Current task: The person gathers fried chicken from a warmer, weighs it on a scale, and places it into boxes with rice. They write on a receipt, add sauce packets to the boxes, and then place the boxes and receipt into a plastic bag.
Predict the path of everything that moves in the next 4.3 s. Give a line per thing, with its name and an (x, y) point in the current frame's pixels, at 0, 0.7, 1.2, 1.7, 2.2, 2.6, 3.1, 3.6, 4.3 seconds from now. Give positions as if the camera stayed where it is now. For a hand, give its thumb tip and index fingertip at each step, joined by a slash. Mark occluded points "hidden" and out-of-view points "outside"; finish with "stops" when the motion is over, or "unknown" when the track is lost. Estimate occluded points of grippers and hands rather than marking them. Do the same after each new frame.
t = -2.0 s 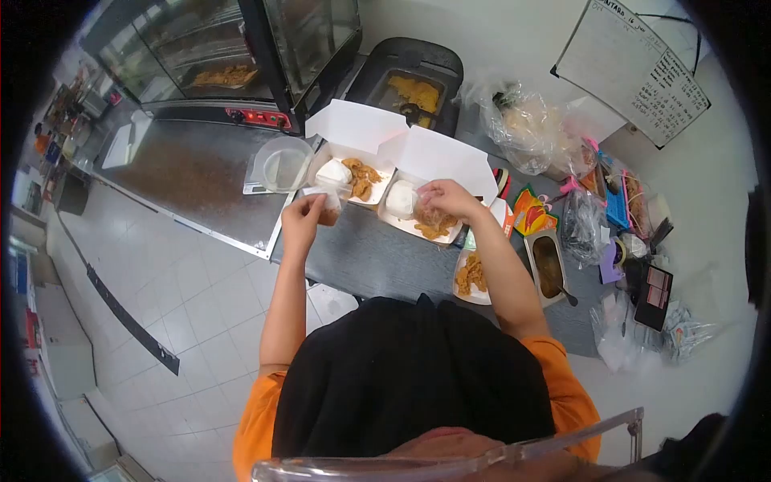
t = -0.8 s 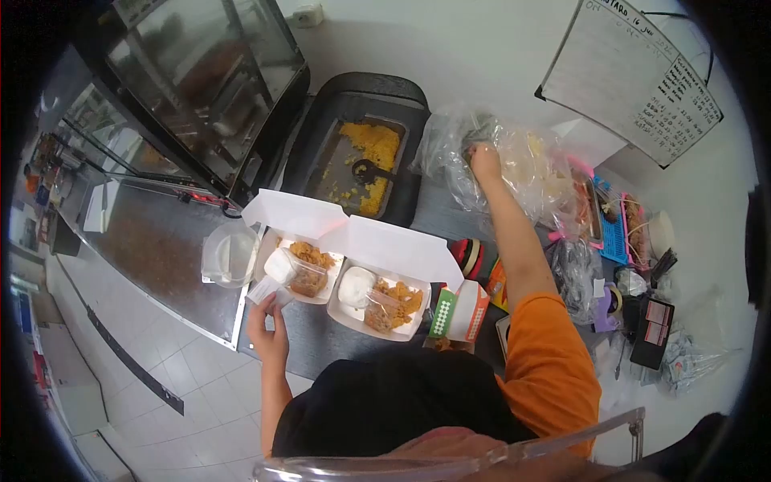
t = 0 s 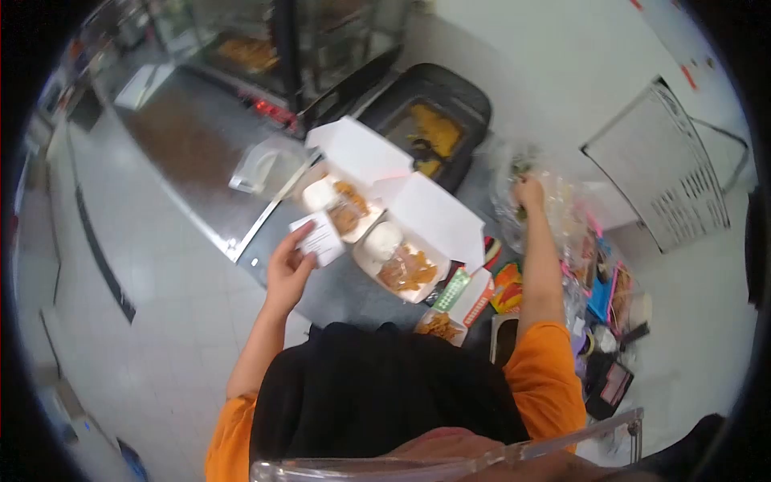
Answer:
small fried chicken box with green and orange flaps: (452, 313) (452, 313) (452, 313) (452, 313) (452, 313) (444, 320) (474, 323) stops
white paper receipt: (318, 239) (296, 255) (245, 286) (282, 300) (391, 344) (428, 341) (446, 370) (412, 360) (408, 354)
blue pen: hidden hidden hidden hidden hidden hidden (443, 317) (421, 317) (422, 380)
clear packet of green sauce: hidden (532, 173) (338, 219) stops
clear packet of green sauce: hidden (529, 174) (463, 223) (395, 271) stops
steel sauce pan with spoon: (505, 339) (505, 339) (505, 339) (505, 339) (505, 339) (507, 348) (522, 348) stops
left hand: (309, 256)/(308, 225) (313, 277)/(311, 231) (264, 291)/(258, 253) (283, 302)/(288, 271) (369, 329)/(382, 318) (417, 345)/(416, 333) (434, 356)/(440, 348) (393, 360)/(395, 341) (396, 364)/(403, 334)
right hand: (518, 184)/(520, 176) (541, 173)/(544, 171) (347, 222)/(347, 214) (414, 247)/(422, 243) (478, 373)/(482, 370) (505, 380)/(499, 381) (516, 382)/(516, 381) (422, 341)/(425, 323) (413, 375)/(413, 373)

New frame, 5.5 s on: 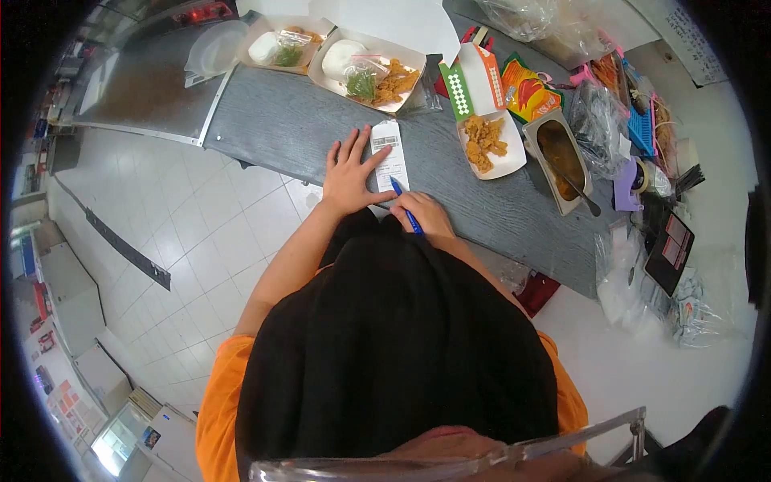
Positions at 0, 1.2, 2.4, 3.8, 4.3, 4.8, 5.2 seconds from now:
white and yellow meal box: (283, 45) (283, 45) (253, 88) (228, 128) (218, 128) (222, 118) (228, 115)
white paper receipt: (389, 157) (390, 158) (417, 145) stops
blue pen: (406, 206) (404, 213) (420, 148) stops
left hand: (392, 194)/(388, 148) (390, 193)/(390, 147) (220, 115)/(215, 106) (204, 149)/(196, 110) (192, 167)/(201, 124) (198, 153)/(200, 112) (205, 150)/(221, 104)
right hand: (395, 209)/(400, 208) (393, 213)/(400, 212) (305, 124)/(310, 97) (256, 136)/(256, 98) (227, 167)/(242, 111) (230, 154)/(234, 113) (239, 151)/(232, 112)

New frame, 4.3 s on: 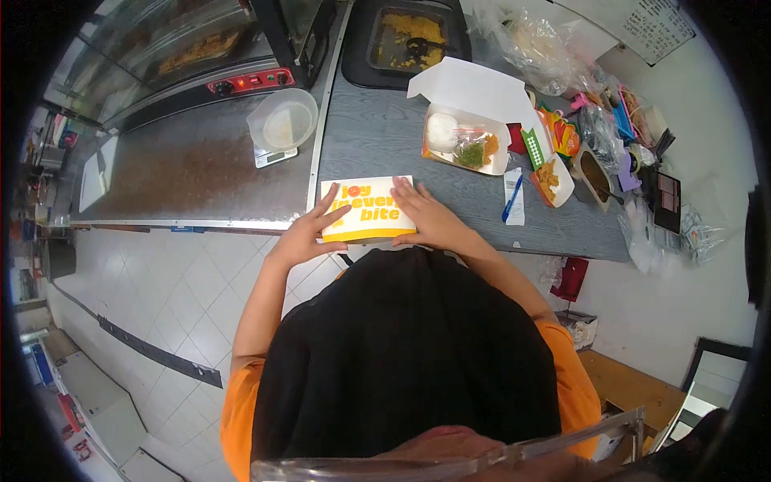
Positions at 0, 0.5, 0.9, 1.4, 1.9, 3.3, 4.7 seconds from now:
white and yellow meal box: (367, 208) (368, 198) (369, 194) (373, 194) (366, 114) (360, 106) (360, 106)
white and yellow meal box: (466, 139) (466, 139) (466, 139) (466, 139) (465, 154) (445, 196) (441, 203)
left hand: (346, 253)/(351, 206) (347, 237)/(345, 193) (349, 232)/(363, 184) (359, 230)/(364, 189) (374, 145)/(353, 121) (403, 213)/(401, 175) (406, 222)/(398, 179)
right hand: (395, 245)/(395, 190) (393, 233)/(388, 192) (395, 228)/(379, 191) (401, 221)/(381, 204) (452, 185)/(449, 180) (501, 184)/(487, 163) (492, 209)/(489, 180)

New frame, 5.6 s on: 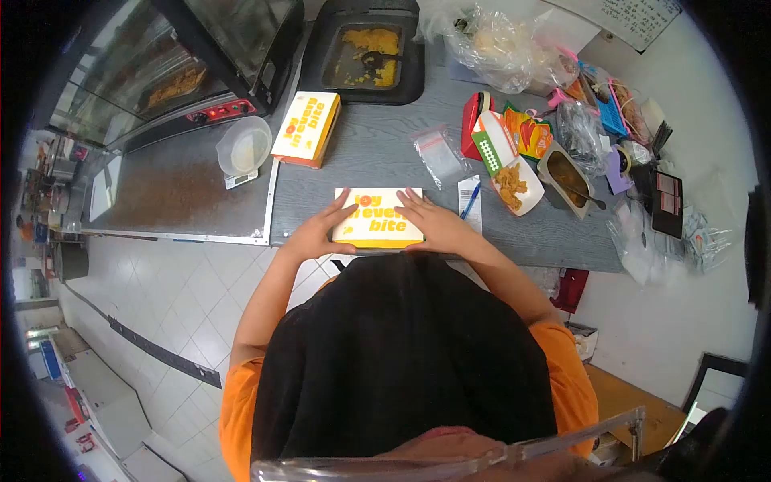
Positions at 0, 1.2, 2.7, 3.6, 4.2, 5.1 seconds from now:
white and yellow meal box: (307, 128) (307, 128) (307, 128) (309, 120) (317, 107) (322, 183)
white and yellow meal box: (378, 218) (374, 182) (378, 164) (329, 200) stops
small fried chicken box with green and orange flaps: (510, 174) (513, 171) (522, 187) (522, 187) (522, 187) (518, 192)
left hand: (354, 255)/(354, 202) (389, 211)/(381, 177) (398, 194)/(383, 159) (340, 134)/(308, 107) (331, 132)/(324, 94) (343, 205)/(320, 166)
right hand: (406, 248)/(402, 202) (478, 190)/(489, 175) (407, 176)/(408, 145) (481, 145)/(483, 153) (424, 138)/(419, 123) (531, 211)/(549, 200)

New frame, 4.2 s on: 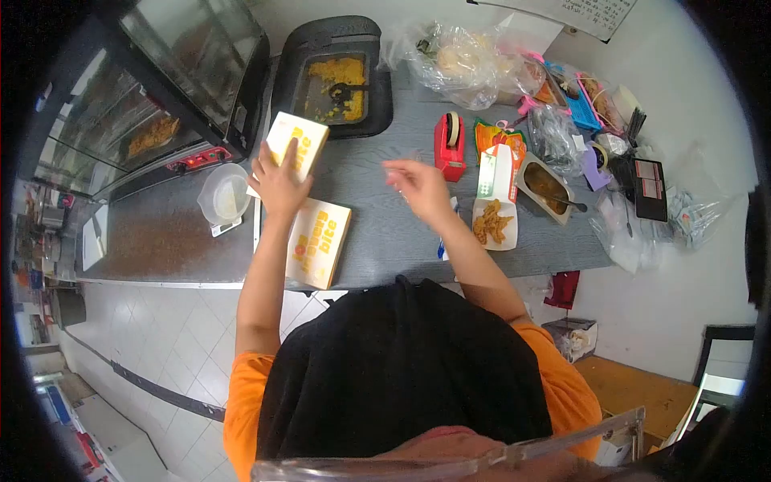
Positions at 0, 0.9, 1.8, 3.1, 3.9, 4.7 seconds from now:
white and yellow meal box: (289, 153) (303, 231) (306, 240) stops
small fried chicken box with green and orange flaps: (496, 207) (495, 211) (282, 231) (286, 251) (300, 245) (373, 230)
white paper receipt: (449, 229) (449, 229) (449, 229) (449, 229) (445, 220) (409, 225)
blue pen: (445, 237) (445, 237) (445, 237) (445, 237) (453, 218) (452, 224)
left hand: (305, 176)/(294, 140) (325, 247)/(299, 213) (248, 196)/(225, 190) (288, 270)/(286, 272) (290, 269)/(255, 218) (379, 229)/(361, 216)
right hand: (394, 175)/(388, 161) (511, 226)/(527, 213) (294, 192)/(302, 160) (321, 273)/(300, 253) (427, 243)/(448, 216) (412, 252)/(415, 205)

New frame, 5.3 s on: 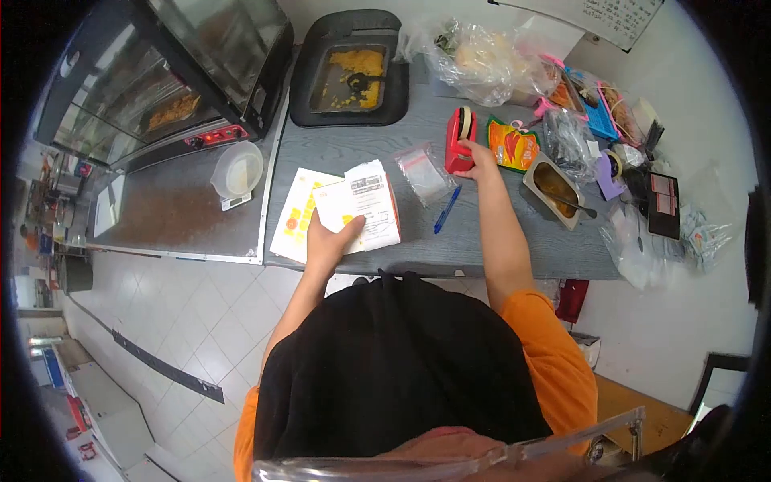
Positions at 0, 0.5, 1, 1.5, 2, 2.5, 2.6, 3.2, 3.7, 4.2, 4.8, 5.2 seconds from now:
small fried chicken box with green and orange flaps: (355, 213) (353, 214) (356, 225) (366, 233) (358, 237) (355, 236) (354, 234) (363, 229) (378, 233) (370, 239) (360, 229) (322, 224)
white paper receipt: (372, 205) (369, 206) (371, 222) (349, 231) (358, 231) (361, 230) (358, 229) (367, 223) (364, 231) (383, 234) (375, 227) (319, 228)
left hand: (360, 219)/(343, 203) (358, 219)/(336, 205) (361, 233)/(347, 211) (346, 240)/(360, 226) (347, 241)/(350, 218) (348, 245)/(347, 222) (345, 243)/(343, 221) (353, 234)/(354, 215) (358, 239)/(373, 230) (368, 247)/(361, 229) (363, 238)/(340, 218) (317, 229)/(299, 213)
right hand: (464, 138)/(456, 145) (467, 173)/(463, 172) (403, 218)/(400, 161) (424, 196)/(408, 187) (397, 226)/(390, 228) (461, 143)/(456, 147) (463, 150)/(457, 152) (412, 227)/(411, 150) (395, 228)/(397, 172) (462, 141)/(458, 142) (387, 215)/(376, 181) (331, 214)/(357, 168)

